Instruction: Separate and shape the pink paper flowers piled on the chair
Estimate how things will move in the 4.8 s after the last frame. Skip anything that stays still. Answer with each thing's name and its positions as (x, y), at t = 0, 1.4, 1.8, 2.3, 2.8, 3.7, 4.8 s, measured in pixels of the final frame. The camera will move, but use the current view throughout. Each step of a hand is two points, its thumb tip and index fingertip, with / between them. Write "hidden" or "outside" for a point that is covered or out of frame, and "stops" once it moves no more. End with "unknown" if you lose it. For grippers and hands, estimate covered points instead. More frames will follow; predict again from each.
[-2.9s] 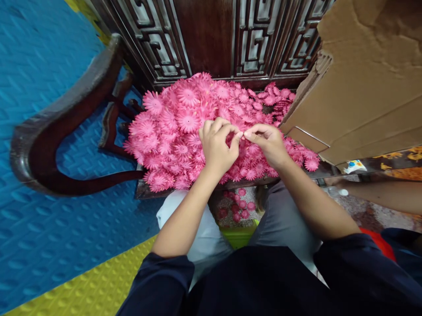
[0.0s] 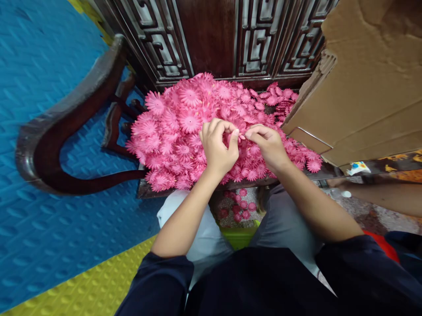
stack of pink paper flowers: (242, 133) (245, 127) (246, 125) (248, 130) (251, 137) (247, 136) (245, 130)
left hand: (240, 129)/(235, 136) (219, 116)/(216, 117) (222, 120)/(218, 120) (250, 134)/(241, 133) (254, 137)/(246, 138) (250, 136)/(244, 140) (211, 123)/(212, 130)
right hand: (247, 134)/(246, 136) (257, 128)/(259, 130) (257, 128)/(258, 129) (249, 132)/(249, 133) (251, 136)/(252, 137) (248, 136)/(250, 140) (258, 124)/(260, 130)

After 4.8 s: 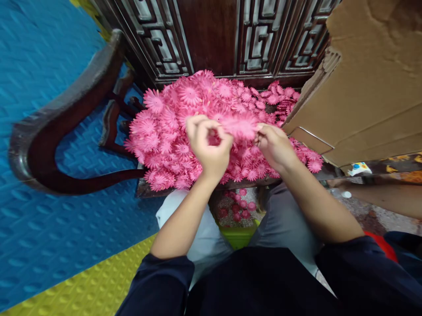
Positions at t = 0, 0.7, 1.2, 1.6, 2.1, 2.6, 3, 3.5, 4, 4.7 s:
stack of pink paper flowers: (246, 129) (249, 123) (247, 133) (249, 134) (246, 133) (247, 131) (249, 129) (270, 117) (247, 128) (251, 134)
pink paper flower: (228, 126) (219, 119) (219, 119) hidden hidden hidden hidden hidden hidden hidden
left hand: (211, 122)/(212, 130) (209, 111)/(204, 110) (248, 134)/(242, 134) (249, 135)/(244, 135) (242, 132)/(240, 137) (244, 130)/(241, 135) (245, 129)/(240, 134) (199, 120)/(204, 128) (213, 117)/(206, 114) (252, 135)/(244, 135)
right hand: (260, 123)/(261, 129) (261, 124)/(262, 126) (248, 134)/(248, 135) (249, 134)/(249, 135) (248, 132)/(249, 136) (253, 128)/(253, 131) (257, 126)/(256, 129) (278, 114)/(277, 120) (259, 127)/(258, 130) (252, 132)/(251, 135)

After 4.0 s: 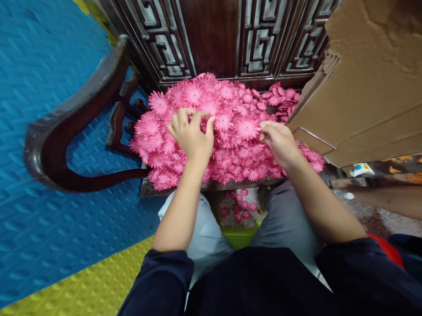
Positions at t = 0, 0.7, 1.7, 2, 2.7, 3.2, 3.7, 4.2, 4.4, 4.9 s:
stack of pink paper flowers: (248, 128) (251, 134) (250, 126) (275, 104) (248, 132) (249, 134) (248, 134) (246, 128) (257, 124) (251, 125)
pink paper flower: hidden hidden (229, 120) (142, 85) (199, 116) (199, 116) (199, 116) (199, 116) hidden hidden
pink paper flower: hidden hidden hidden hidden hidden hidden hidden hidden (197, 113) (192, 105)
left hand: (214, 118)/(208, 116) (253, 135)/(245, 136) (222, 116)/(220, 129) (156, 101)/(162, 110) (245, 133)/(239, 133) (250, 134)/(246, 136) (245, 135)/(244, 136) (233, 128)/(232, 134) (189, 117)/(194, 122) (207, 113)/(203, 114)
right hand: (259, 127)/(259, 130) (253, 132)/(251, 135) (262, 124)/(262, 130) (283, 111)/(283, 115) (251, 131)/(250, 134) (250, 135)/(249, 135) (249, 135)/(248, 137) (253, 129)/(255, 135) (266, 120)/(267, 126) (262, 124)/(262, 130)

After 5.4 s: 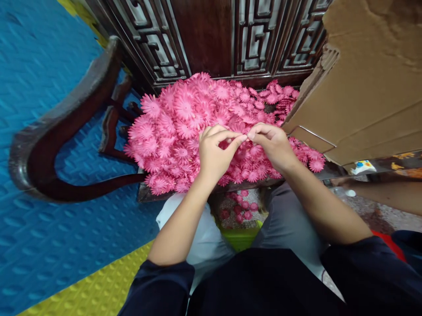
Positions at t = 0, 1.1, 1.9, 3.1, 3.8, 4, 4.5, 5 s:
left hand: (247, 137)/(243, 138) (244, 137)/(243, 142) (243, 136)/(241, 138) (246, 138)/(246, 138) (243, 135)/(243, 138) (236, 134)/(237, 139) (233, 133)/(234, 137) (232, 130)/(234, 135)
right hand: (247, 136)/(248, 139) (246, 136)/(249, 144) (246, 137)/(245, 139) (252, 132)/(250, 134) (249, 135)/(249, 137) (252, 132)/(251, 134) stops

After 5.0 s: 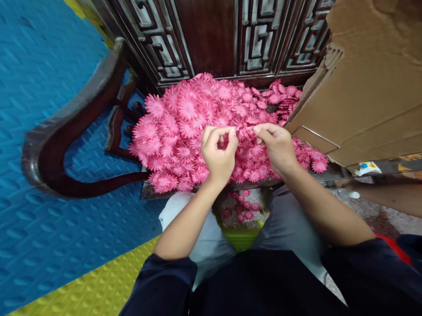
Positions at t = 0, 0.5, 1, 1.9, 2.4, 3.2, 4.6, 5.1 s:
stack of pink paper flowers: (246, 131) (245, 132) (245, 129) (261, 114) (243, 131) (246, 136) (244, 135) (248, 130)
pink paper flower: hidden hidden hidden (165, 103) (195, 116) (195, 116) hidden hidden
left hand: (233, 130)/(235, 135) (242, 134)/(242, 137) (243, 134)/(244, 139) (166, 107)/(170, 114) (236, 133)/(231, 130) (243, 136)/(242, 139) (212, 112)/(210, 119) (220, 108)/(223, 118)
right hand: (255, 130)/(254, 132) (244, 135)/(247, 135) (248, 133)/(247, 141) (264, 120)/(268, 125) (249, 134)/(248, 136) (247, 139)/(247, 139) (255, 133)/(255, 137) (258, 131)/(259, 133)

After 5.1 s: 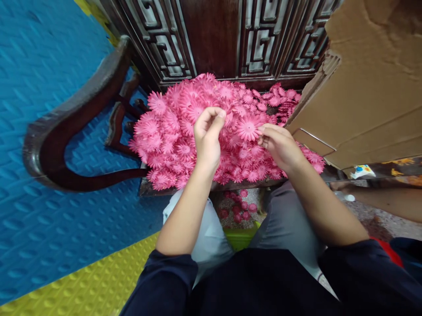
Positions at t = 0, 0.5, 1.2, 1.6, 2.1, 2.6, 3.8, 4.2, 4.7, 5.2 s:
stack of pink paper flowers: (249, 129) (249, 131) (252, 126) (252, 130) (253, 133) (261, 133) (249, 131) stops
left hand: (221, 106)/(224, 117) (233, 113)/(230, 122) (250, 125)/(246, 130) (252, 128)/(246, 133) (253, 129)/(248, 136) (263, 135)/(252, 137) (251, 125)/(245, 135) (247, 128)/(246, 135) (248, 125)/(245, 130) (250, 129)/(244, 129)
right hand: (258, 130)/(258, 133) (259, 130)/(262, 136) (256, 129)/(254, 133) (254, 130)/(254, 136) (255, 130)/(255, 135) (260, 129)/(262, 132) (251, 136)/(252, 128) (253, 133)/(252, 130) stops

